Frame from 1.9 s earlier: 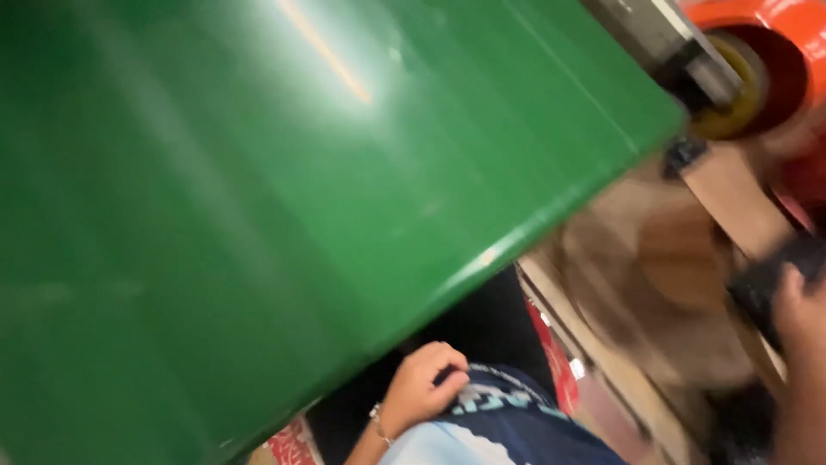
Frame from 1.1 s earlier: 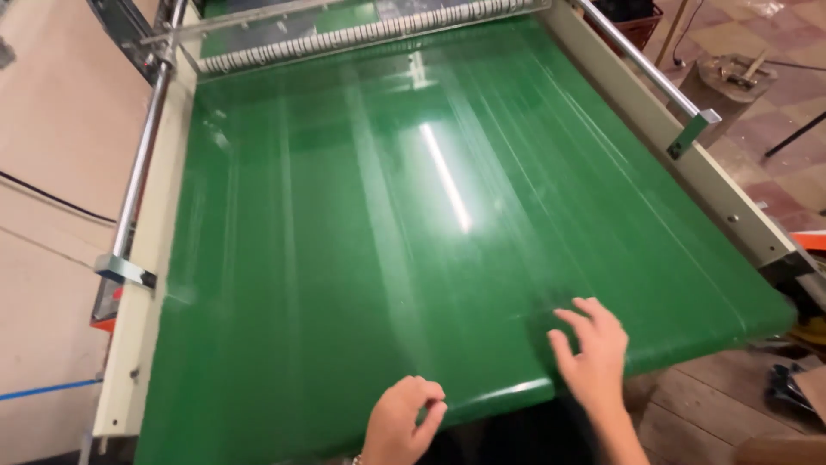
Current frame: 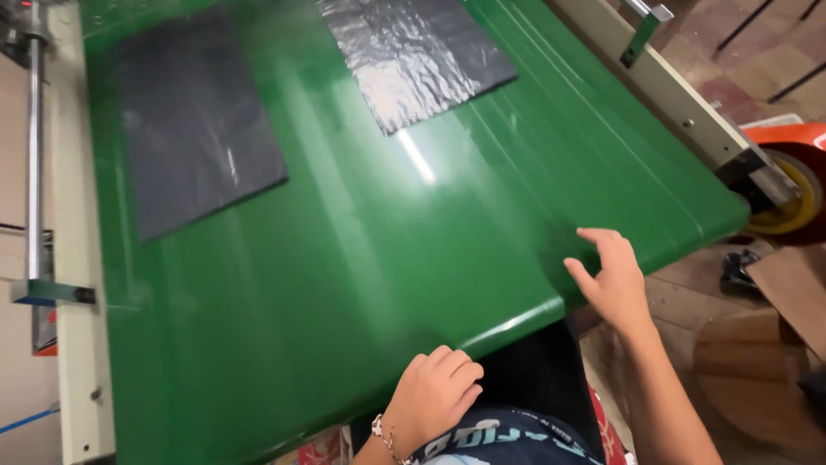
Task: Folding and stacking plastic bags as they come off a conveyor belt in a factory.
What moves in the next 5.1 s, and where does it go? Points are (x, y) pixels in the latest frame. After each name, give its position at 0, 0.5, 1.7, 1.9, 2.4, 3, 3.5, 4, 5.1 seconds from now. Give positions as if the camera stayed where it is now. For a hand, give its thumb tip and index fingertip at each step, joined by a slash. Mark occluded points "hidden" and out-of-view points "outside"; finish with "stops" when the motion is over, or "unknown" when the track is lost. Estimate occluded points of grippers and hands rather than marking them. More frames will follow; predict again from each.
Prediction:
black plastic bag: (416, 54) (474, 162) (486, 162) (485, 163) (495, 243) (498, 228) (494, 227) (497, 219) (501, 251)
left hand: (479, 383)/(476, 380) (508, 353)/(513, 303) (511, 292)/(503, 281) (478, 293)/(477, 295) (409, 230)/(401, 249) (417, 218)/(405, 226) (408, 210)/(398, 212) (479, 268)/(473, 226) (483, 300)/(469, 243)
right hand: (571, 260)/(580, 233) (596, 223)/(637, 196) (634, 174)/(633, 175) (647, 213)/(637, 188) (588, 208)/(600, 201) (554, 160)/(568, 153) (532, 164)/(542, 137) (530, 150)/(535, 134) (500, 253)/(518, 209)

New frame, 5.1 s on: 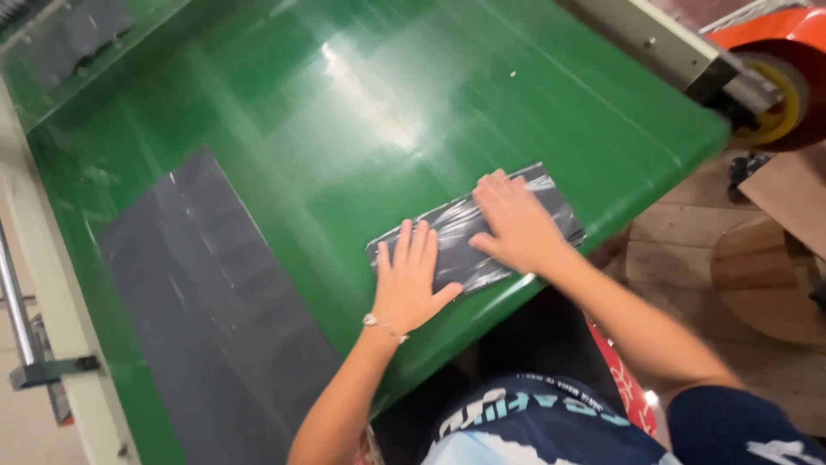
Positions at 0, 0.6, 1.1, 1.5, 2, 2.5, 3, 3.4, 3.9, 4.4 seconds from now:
black plastic bag: (467, 235) (496, 245) (517, 226) (520, 214) stops
black plastic bag: (213, 316) (213, 316) (213, 316) (213, 316) (213, 316) (213, 316) (230, 319) (275, 326) (289, 261) (296, 254)
left hand: (459, 289)/(434, 234) (463, 284)/(460, 286) (474, 206)/(457, 211) (408, 344)/(372, 304) (342, 411)/(312, 397) (341, 395)/(314, 390) outside/(229, 455) outside/(234, 455) (182, 294)/(170, 293) (185, 293)/(179, 297)
right hand: (468, 236)/(476, 187) (469, 322)/(454, 308) (537, 256)/(528, 237) (446, 342)/(435, 319) (326, 378)/(301, 348) (339, 384)/(299, 358) (314, 368)/(306, 376) (410, 337)/(386, 332) (276, 198)/(280, 190) (270, 181)/(273, 168)

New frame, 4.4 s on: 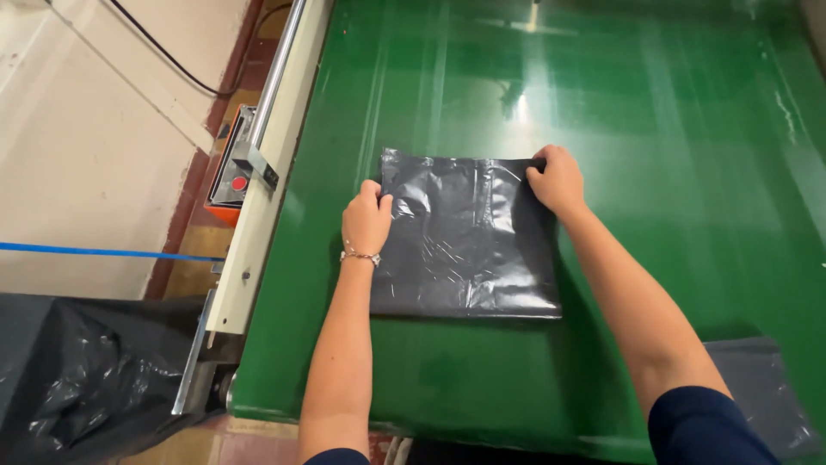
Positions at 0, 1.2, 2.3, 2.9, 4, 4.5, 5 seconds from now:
black plastic bag: (759, 387) (759, 387) (759, 387) (759, 387) outside hidden hidden
black plastic bag: (465, 236) (457, 272) (497, 289) (679, 390) outside outside outside
left hand: (389, 200)/(380, 198) (374, 316)/(373, 273) (472, 274)/(453, 281) (664, 359)/(648, 341) outside outside outside
right hand: (529, 173)/(537, 164) (525, 305)/(527, 310) (530, 319)/(522, 311) (710, 419)/(774, 391) outside outside outside

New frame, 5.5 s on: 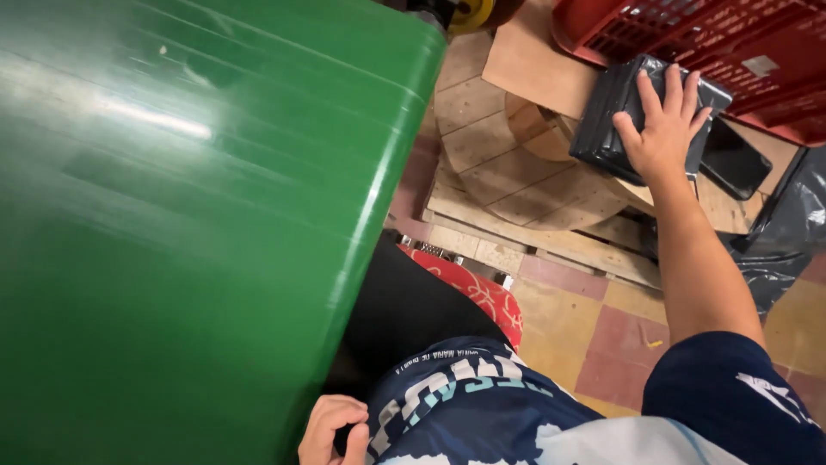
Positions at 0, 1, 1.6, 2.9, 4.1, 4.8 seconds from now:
black plastic bag: hidden hidden outside (135, 233) (114, 438) (160, 252)
left hand: (362, 422)/(365, 416) outside outside (342, 356)/(278, 337) outside (52, 372)/(35, 381)

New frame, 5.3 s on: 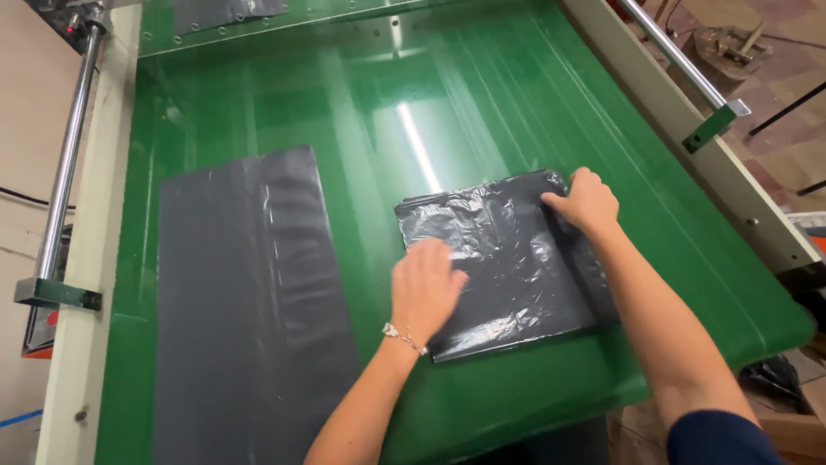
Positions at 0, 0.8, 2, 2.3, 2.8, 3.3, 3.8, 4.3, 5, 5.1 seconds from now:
black plastic bag: (503, 262) (514, 292) (505, 311) (527, 296) (567, 304) stops
black plastic bag: (252, 310) (252, 310) (252, 310) (252, 310) (252, 310) (252, 310) (252, 310) (247, 335) (308, 348) (324, 363)
left hand: (462, 276)/(447, 252) (491, 321)/(465, 289) (472, 362)/(450, 305) (474, 356)/(470, 353) (527, 277)/(511, 297) (514, 298)/(493, 289) outside/(324, 437) (336, 453)/(334, 441) outside outside
right hand: (545, 200)/(576, 189) (604, 283)/(598, 277) (544, 280)/(556, 241) (488, 379)/(482, 334) (587, 332)/(574, 321) (615, 358)/(617, 346) (389, 449)/(365, 414) (381, 436)/(351, 410) (435, 407)/(408, 417) (460, 422)/(445, 421)

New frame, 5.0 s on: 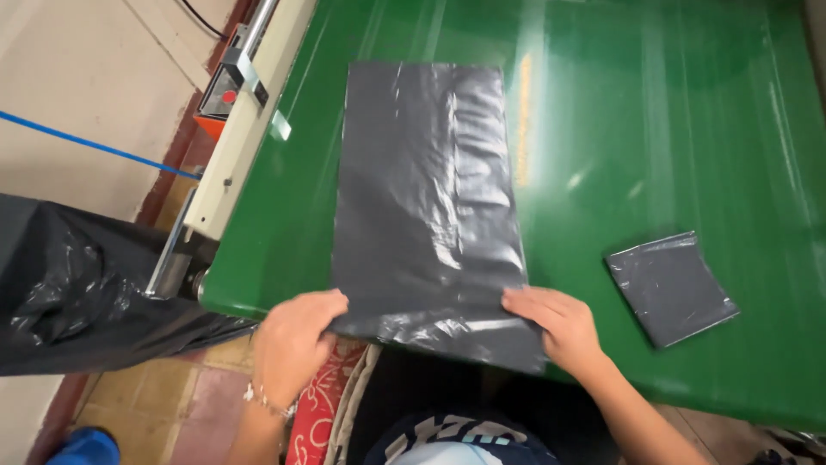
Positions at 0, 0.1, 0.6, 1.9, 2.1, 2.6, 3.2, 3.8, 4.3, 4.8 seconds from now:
black plastic bag: (430, 217) (442, 234) (448, 187) (449, 185) (440, 216) (440, 215) (485, 237) (487, 240) (673, 280) (669, 286)
left hand: (333, 324)/(347, 303) (355, 334)/(366, 319) (371, 119)/(361, 117) (361, 131)/(397, 155) (320, 154)/(367, 169) (378, 263)/(371, 235) (439, 195)/(447, 239) (491, 214)/(483, 205) (681, 246)/(654, 231) (665, 253)/(648, 233)
right hand: (537, 307)/(506, 306) (546, 332)/(533, 325) (518, 142)/(520, 138) (502, 118)/(507, 108) (521, 196)/(521, 190) (526, 247)/(517, 228) (479, 283)/(466, 274) (508, 276)/(510, 263) (707, 307)/(765, 301) (700, 303)/(766, 291)

